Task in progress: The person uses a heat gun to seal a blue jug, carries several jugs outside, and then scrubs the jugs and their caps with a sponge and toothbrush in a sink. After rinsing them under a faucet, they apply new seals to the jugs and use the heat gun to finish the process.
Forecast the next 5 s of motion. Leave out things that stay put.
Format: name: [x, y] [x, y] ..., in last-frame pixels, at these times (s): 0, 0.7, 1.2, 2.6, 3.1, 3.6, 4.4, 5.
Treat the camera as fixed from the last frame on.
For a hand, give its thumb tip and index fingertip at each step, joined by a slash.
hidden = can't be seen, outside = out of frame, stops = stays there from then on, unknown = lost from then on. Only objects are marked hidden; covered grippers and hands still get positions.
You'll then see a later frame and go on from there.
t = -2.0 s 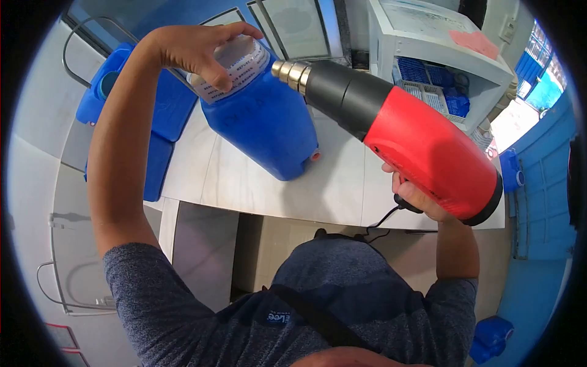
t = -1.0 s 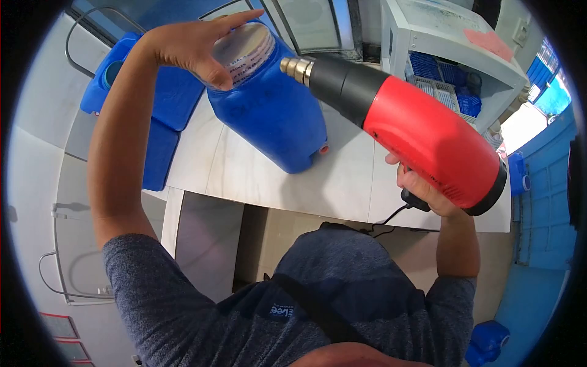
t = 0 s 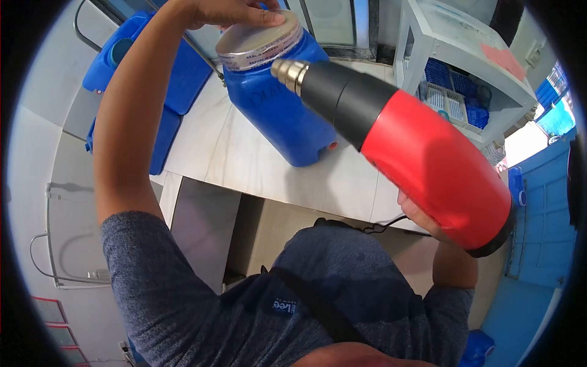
red and black heat gun: [408, 147] [423, 125] [439, 138] [432, 133] [431, 131] [458, 119] [509, 112] [479, 16]
blue jug with beige lid: [280, 101] [283, 100] [280, 99] [282, 99] [285, 98] [284, 97] [289, 96] [298, 91]
left hand: [285, 22]/[271, 8] [288, 18]/[289, 5] [283, 19]/[265, 7] [260, 11]/[269, 2] [272, 1]/[261, 14] [300, 27]/[291, 10] [306, 42]/[266, 8] [296, 38]/[279, 18]
right hand: [415, 188]/[416, 159] [419, 195]/[422, 160] [439, 199]/[441, 175] [444, 187]/[441, 163] [439, 187]/[436, 162] [466, 170]/[459, 155] [519, 155]/[494, 123] [481, 33]/[485, 29]

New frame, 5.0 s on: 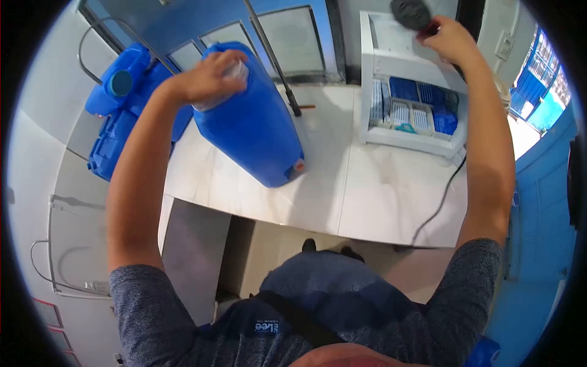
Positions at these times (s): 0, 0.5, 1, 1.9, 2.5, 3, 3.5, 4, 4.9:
red and black heat gun: [417, 18] [410, 39] [410, 39] [410, 39] [410, 39] [410, 39] [410, 39] [410, 39] hidden
blue jug with beige lid: [250, 121] [232, 103] [219, 120] [225, 122] [250, 121] [258, 190] [330, 303] [348, 313] [505, 281]
left hand: [242, 79]/[234, 61] [229, 87]/[210, 48] [204, 110]/[204, 53] [208, 115]/[209, 53] [230, 66]/[228, 55] [213, 109]/[195, 113] [256, 315]/[263, 299] [338, 321]/[335, 311] [497, 282]/[494, 282]
right hand: [420, 36]/[427, 30] [261, 30]/[265, 27] [224, 85]/[239, 65] [231, 66]/[233, 59] [290, 148]/[305, 149] [303, 229]/[314, 206] [357, 270]/[356, 252] outside [464, 347]/[463, 346]

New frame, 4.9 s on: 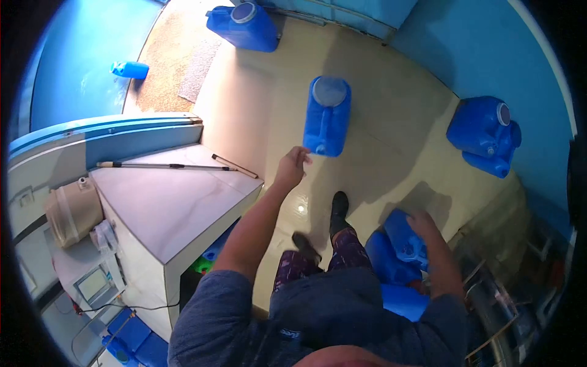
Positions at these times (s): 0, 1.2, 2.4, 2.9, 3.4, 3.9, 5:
blue jug with beige lid: [327, 116] [320, 86] [267, 36] [250, 26] [225, 13] [174, 5] [112, 51]
blue plastic jug: [244, 28] [244, 28] [226, 137] [215, 136] [203, 137] stops
purple jug cap with white rim: [243, 12] [243, 12] [202, 137] [193, 156] [199, 162] stops
left hand: [303, 152]/[306, 152] [199, 90]/[202, 82] [207, 119]/[205, 129] [187, 117]/[180, 117] [130, 78]/[134, 82] [102, 86]/[103, 87] [102, 85]/[109, 84]
right hand: [408, 218]/[411, 210] [321, 98]/[331, 106] [277, 45]/[288, 44] [269, 31]/[275, 24] [230, 19]/[240, 18] [191, 9]/[196, 6] [130, 45]/[131, 42]

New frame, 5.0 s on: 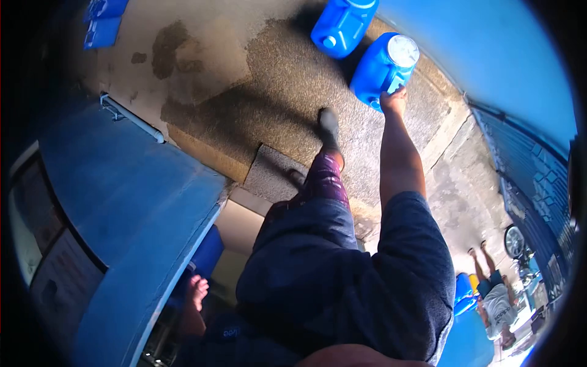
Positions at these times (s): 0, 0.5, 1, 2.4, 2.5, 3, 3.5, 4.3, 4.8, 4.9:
blue jug with beige lid: [383, 72] [333, 121] hidden hidden hidden hidden hidden hidden hidden hidden
blue plastic jug: [205, 254] [205, 254] [199, 261] [131, 277] [122, 277] [76, 263] [68, 235] [75, 220] [70, 212] [72, 209]
purple jug cap with white rim: [187, 256] [187, 256] [187, 257] [134, 291] [124, 290] [77, 276] [70, 247] [80, 240] [86, 243] [86, 243]
left hand: [194, 281]/[200, 274] [283, 294]/[284, 290] [264, 309]/[268, 307] [135, 301]/[127, 296] [124, 300]/[116, 295] [86, 282]/[83, 281] [73, 252]/[66, 251] [75, 240]/[76, 241] [59, 225]/[60, 224] [61, 216]/[63, 215]
right hand: [384, 92]/[400, 87] [285, 178]/[288, 172] [199, 277]/[195, 275] [125, 293]/[123, 290] [114, 294]/[113, 290] [76, 278]/[74, 276] [67, 250]/[66, 249] [68, 233]/[67, 231] [63, 225]/[62, 221] [63, 225]/[63, 221]

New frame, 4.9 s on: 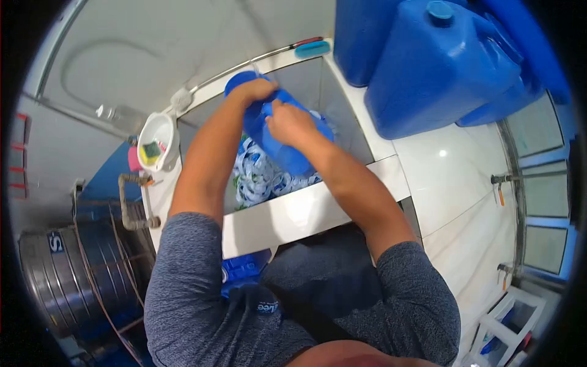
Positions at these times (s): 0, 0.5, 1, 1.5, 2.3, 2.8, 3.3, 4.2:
blue plastic jug: [283, 127] [287, 126] [284, 125] [292, 122] [298, 125] [288, 130] [289, 127] [257, 137]
left hand: [274, 85]/[269, 93] [281, 78]/[281, 84] [274, 67]/[277, 75] [288, 88]/[284, 78] [263, 67]/[261, 68] [259, 136]/[246, 122] [264, 115]/[245, 110] [229, 103]/[222, 92]
right hand: [270, 117]/[279, 109] [274, 110]/[283, 104] [277, 104]/[287, 100] [290, 98]/[301, 94] [358, 113]/[351, 114] [355, 113]/[349, 119] [348, 107]/[342, 118] [243, 93]/[247, 89]

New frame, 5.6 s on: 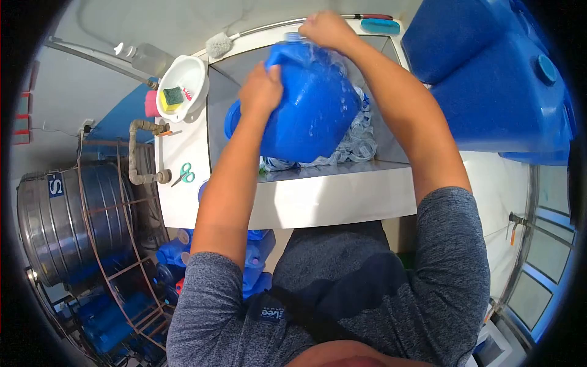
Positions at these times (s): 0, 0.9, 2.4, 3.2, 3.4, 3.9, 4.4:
blue plastic jug: [301, 106] [320, 94] [245, 61] [268, 43] [312, 101] [330, 272] [353, 269]
left hand: [274, 66]/[263, 64] [344, 108]/[326, 79] [142, 138]/[164, 125] [162, 115]/[119, 68] [238, 176]/[220, 104] [267, 333]/[315, 320] [214, 235]/[193, 227]
right hand: [302, 27]/[308, 28] [305, 34]/[306, 38] outside [355, 99]/[360, 94] [428, 89]/[416, 88] [371, 168]/[366, 107] [357, 295]/[372, 276]

